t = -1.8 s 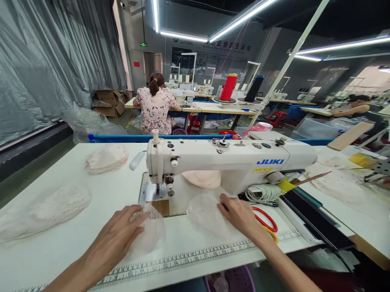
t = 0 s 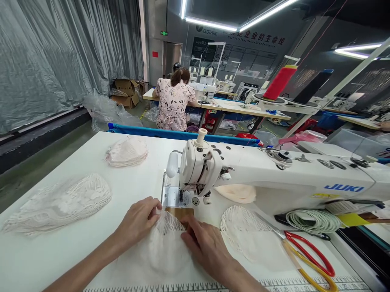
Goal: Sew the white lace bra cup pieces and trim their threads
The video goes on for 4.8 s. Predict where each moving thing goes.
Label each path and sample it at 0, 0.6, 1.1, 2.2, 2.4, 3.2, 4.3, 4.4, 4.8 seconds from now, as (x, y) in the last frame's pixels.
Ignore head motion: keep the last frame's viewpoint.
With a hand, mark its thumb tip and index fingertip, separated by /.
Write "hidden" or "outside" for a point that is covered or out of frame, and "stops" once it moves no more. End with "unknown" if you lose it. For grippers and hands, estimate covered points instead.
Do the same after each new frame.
white lace bra cup piece: (167, 241) (172, 248) (180, 242) (177, 214) (180, 215) (178, 204) (174, 203) (174, 203) (175, 196)
left hand: (157, 212)/(160, 214) (167, 218)/(166, 222) (180, 213)/(177, 222) (174, 195)/(175, 202) (172, 202)/(181, 205) (189, 218)/(189, 213) (176, 222)/(185, 222) (176, 222)/(186, 220) (179, 214)/(188, 211)
right hand: (188, 233)/(182, 226) (179, 228)/(186, 230) (195, 225)/(191, 220) (184, 213)/(191, 210) (188, 235)/(190, 212) (195, 212)/(192, 218) (194, 219)/(194, 227) (192, 222)/(194, 227) (187, 237)/(192, 216)

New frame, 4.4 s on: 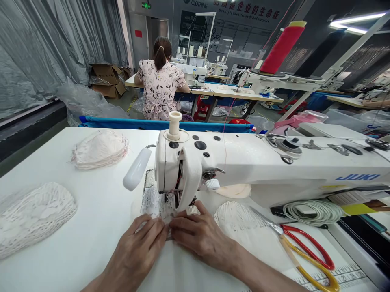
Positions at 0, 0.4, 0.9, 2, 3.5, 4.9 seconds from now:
white lace bra cup piece: (154, 209) (154, 202) (153, 193) (155, 196) (134, 246) hidden
left hand: (156, 233)/(170, 228) (158, 225)/(172, 217) (157, 214)/(172, 204) (154, 221)/(168, 214) (135, 265)/(147, 255) unknown
right hand: (175, 233)/(178, 238) (166, 257)/(175, 223) (165, 236)/(173, 211) (174, 230)/(187, 222) (159, 259)/(169, 226) unknown

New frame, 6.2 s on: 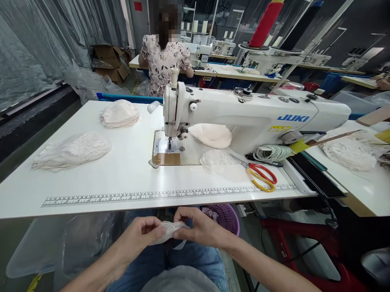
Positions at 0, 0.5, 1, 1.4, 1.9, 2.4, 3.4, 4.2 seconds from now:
white lace bra cup piece: (169, 232) (163, 238) (168, 236) (169, 239) (164, 237) (164, 233) (162, 228) (158, 164)
left hand: (169, 225)/(167, 233) (167, 232)/(162, 230) (166, 229)/(163, 230) (167, 229)/(162, 235) (167, 230)/(162, 232) (164, 219)/(164, 226) (159, 231)/(159, 229) (165, 147)/(156, 153)
right hand: (173, 236)/(178, 230) (177, 232)/(178, 234) (179, 235)/(178, 235) (185, 235)/(178, 237) (177, 245)/(174, 242) (174, 242)/(177, 240) (172, 233)/(177, 234) (177, 164)/(180, 171)

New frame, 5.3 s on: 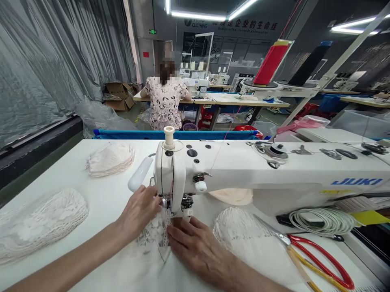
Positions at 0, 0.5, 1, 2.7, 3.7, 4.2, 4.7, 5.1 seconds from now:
white lace bra cup piece: (154, 232) (156, 234) (155, 227) (150, 201) (135, 281) hidden hidden hidden
right hand: (175, 241)/(175, 244) (175, 236)/(172, 239) (181, 221)/(170, 215) (182, 221)/(170, 219) (160, 253)/(159, 255) unknown

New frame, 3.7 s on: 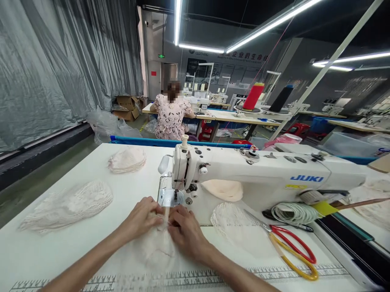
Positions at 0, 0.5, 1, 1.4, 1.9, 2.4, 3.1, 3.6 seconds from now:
white lace bra cup piece: (155, 243) outside outside outside outside outside outside (135, 288)
left hand: (160, 216)/(160, 215) outside outside outside outside outside outside (167, 242)/(160, 250)
right hand: (173, 227)/(172, 227) outside outside outside outside outside outside (175, 255)/(181, 269)

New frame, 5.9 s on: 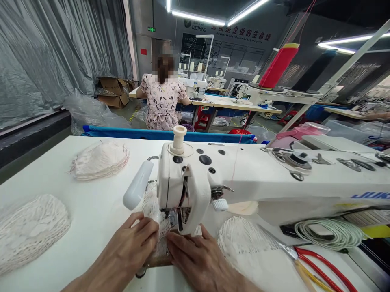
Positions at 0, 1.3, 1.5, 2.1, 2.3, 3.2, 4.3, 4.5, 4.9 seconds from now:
white lace bra cup piece: (152, 217) (152, 211) (152, 211) (152, 211) (151, 209) (126, 287) outside hidden hidden
right hand: (177, 251)/(169, 245) (169, 263)/(168, 233) (169, 262)/(169, 237) (168, 262)/(168, 235) (167, 262)/(168, 230) (157, 277)/(163, 247) outside unknown

